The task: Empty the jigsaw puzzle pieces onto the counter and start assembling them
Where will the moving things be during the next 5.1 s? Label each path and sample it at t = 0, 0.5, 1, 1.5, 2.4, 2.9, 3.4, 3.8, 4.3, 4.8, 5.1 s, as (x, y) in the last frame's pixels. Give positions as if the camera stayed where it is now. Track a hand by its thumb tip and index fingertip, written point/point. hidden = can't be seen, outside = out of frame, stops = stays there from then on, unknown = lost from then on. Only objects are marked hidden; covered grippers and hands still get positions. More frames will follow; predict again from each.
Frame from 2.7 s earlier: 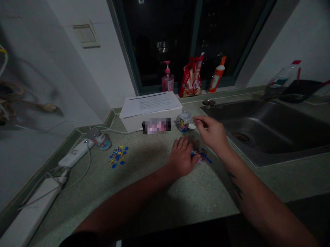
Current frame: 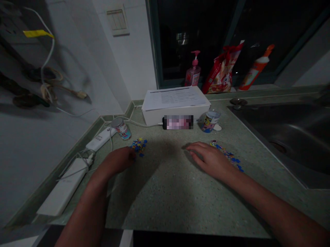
blue puzzle piece: hidden (140, 167) (143, 167) (149, 166) (160, 163) (160, 163) (160, 162) (171, 166) stops
left hand: (129, 161)/(134, 161) (133, 161)/(140, 163) (137, 167)/(141, 169) (145, 166)/(148, 165) (148, 154)/(148, 156) (146, 151)/(145, 152) (144, 149)/(144, 149) (144, 150)/(145, 149) (135, 145)/(134, 148) (133, 151)/(134, 153) (137, 156)/(139, 155)
right hand: (191, 152)/(183, 151) (192, 152)/(184, 151) (191, 152)/(183, 151) (191, 153)/(184, 151) (191, 152)/(184, 151) (173, 167)/(169, 164) (159, 165)/(160, 162) (172, 168)/(169, 165) (195, 142)/(192, 143) (195, 149)/(192, 144) (194, 154)/(190, 148)

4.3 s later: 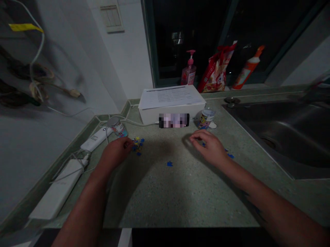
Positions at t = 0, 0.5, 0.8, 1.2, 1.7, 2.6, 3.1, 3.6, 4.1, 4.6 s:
blue puzzle piece: (142, 141) (142, 141) (142, 141) (142, 141) (142, 141) (145, 141) (145, 142) (155, 147) (158, 150) (163, 153)
left hand: (132, 145)/(131, 147) (130, 150)/(131, 152) (134, 155)/(136, 154) (137, 157)/(138, 157) (133, 149)/(135, 145) (144, 143)/(146, 138) (143, 143)/(146, 138) (153, 149)/(158, 143) (154, 151)/(158, 145) (156, 152)/(162, 146)
right hand: (191, 139)/(189, 141) (192, 146)/(188, 141) (191, 151)/(187, 145) (190, 153)/(187, 146) (190, 154)/(186, 147) (190, 154)/(186, 148) (190, 154)/(186, 149) (189, 155)/(186, 149) (189, 155)/(186, 149) (185, 155)/(181, 150)

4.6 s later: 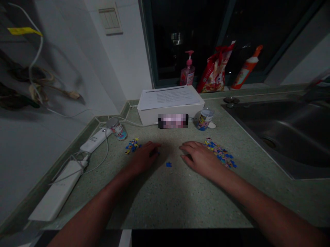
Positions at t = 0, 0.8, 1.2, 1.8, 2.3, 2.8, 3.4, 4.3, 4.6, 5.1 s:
blue puzzle piece: (162, 154) (171, 161) (179, 150) (176, 164) (176, 163) (175, 160) (176, 160) (174, 164) stops
left hand: (156, 153)/(162, 146) (168, 159)/(170, 155) (156, 152)/(158, 151) (156, 153)/(159, 153) (158, 154)/(161, 154) (159, 155)/(162, 156) (157, 154)/(160, 154) (166, 166)/(167, 166) stops
right hand: (184, 156)/(180, 151) (175, 161)/(173, 160) (182, 150)/(182, 149) (180, 164)/(177, 163) (180, 163)/(173, 160) (179, 160)/(173, 158) (181, 158)/(176, 157) (177, 167)/(174, 165) stops

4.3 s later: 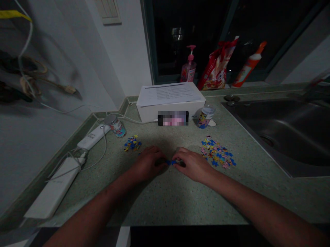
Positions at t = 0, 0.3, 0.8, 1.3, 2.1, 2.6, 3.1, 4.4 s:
blue puzzle piece: (173, 162) (173, 162) (173, 161) (174, 160) (177, 155) (177, 156) (180, 152) (180, 150)
blue puzzle piece: (140, 154) (140, 154) (140, 154) (140, 154) (140, 154) (140, 154) (140, 154) (149, 154)
left hand: (165, 164)/(166, 163) (165, 164)/(165, 163) (166, 164)/(166, 163) (166, 164)/(166, 163) (161, 157)/(161, 157) (132, 139)/(132, 139) (136, 147)/(135, 150) (145, 153)/(151, 153)
right hand: (176, 164)/(173, 162) (176, 164)/(173, 162) (176, 164)/(173, 162) (177, 164)/(173, 161) (182, 150)/(180, 149) (180, 157)/(176, 155) (182, 153)/(179, 152) (183, 151)/(179, 151)

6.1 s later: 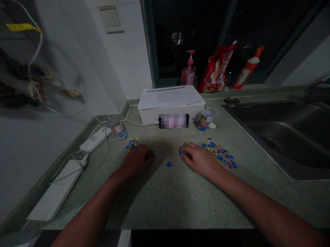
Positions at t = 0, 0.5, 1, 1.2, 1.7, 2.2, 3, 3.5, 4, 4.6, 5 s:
blue puzzle piece: (153, 156) (153, 156) (153, 156) (156, 156) (165, 153) (168, 150) stops
left hand: (152, 157)/(152, 157) (144, 151)/(145, 153) (150, 159)/(151, 158) (154, 156)/(155, 156) (161, 153)/(164, 153) (159, 158)/(169, 153) (160, 155)/(167, 151) (162, 156)/(167, 152) (150, 148)/(153, 147) (138, 149)/(138, 145) (138, 150)/(139, 147)
right hand: (184, 154)/(180, 154) (188, 149)/(187, 152) (187, 150)/(185, 154) (187, 151)/(185, 154) (187, 153)/(184, 155) stops

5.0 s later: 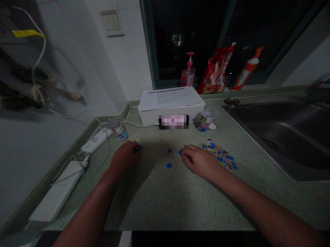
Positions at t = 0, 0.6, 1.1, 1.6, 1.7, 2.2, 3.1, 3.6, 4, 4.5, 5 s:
dark yellow-striped puzzle piece: (138, 148) (153, 154) (154, 157) (158, 160) (159, 159) stops
yellow patterned puzzle piece: hidden hidden hidden hidden hidden hidden (128, 152) (149, 155) (169, 164) (171, 164) (178, 156)
left hand: (138, 151)/(139, 148) (149, 154)/(153, 153) (152, 156)/(155, 155) (154, 160)/(155, 161) (155, 160)/(156, 160) (143, 150)/(145, 148) (127, 154)/(126, 156) (147, 154)/(146, 154) (167, 163)/(164, 163) (166, 162)/(165, 162) (157, 155)/(158, 155)
right hand: (185, 156)/(184, 158) (185, 156)/(183, 159) (184, 156)/(183, 159) (184, 156)/(183, 159) (184, 156)/(183, 159) (184, 156)/(183, 158) (185, 156)/(183, 159) (183, 157)/(180, 159) (174, 164)/(169, 163) (176, 163)/(173, 164) (184, 157)/(182, 160)

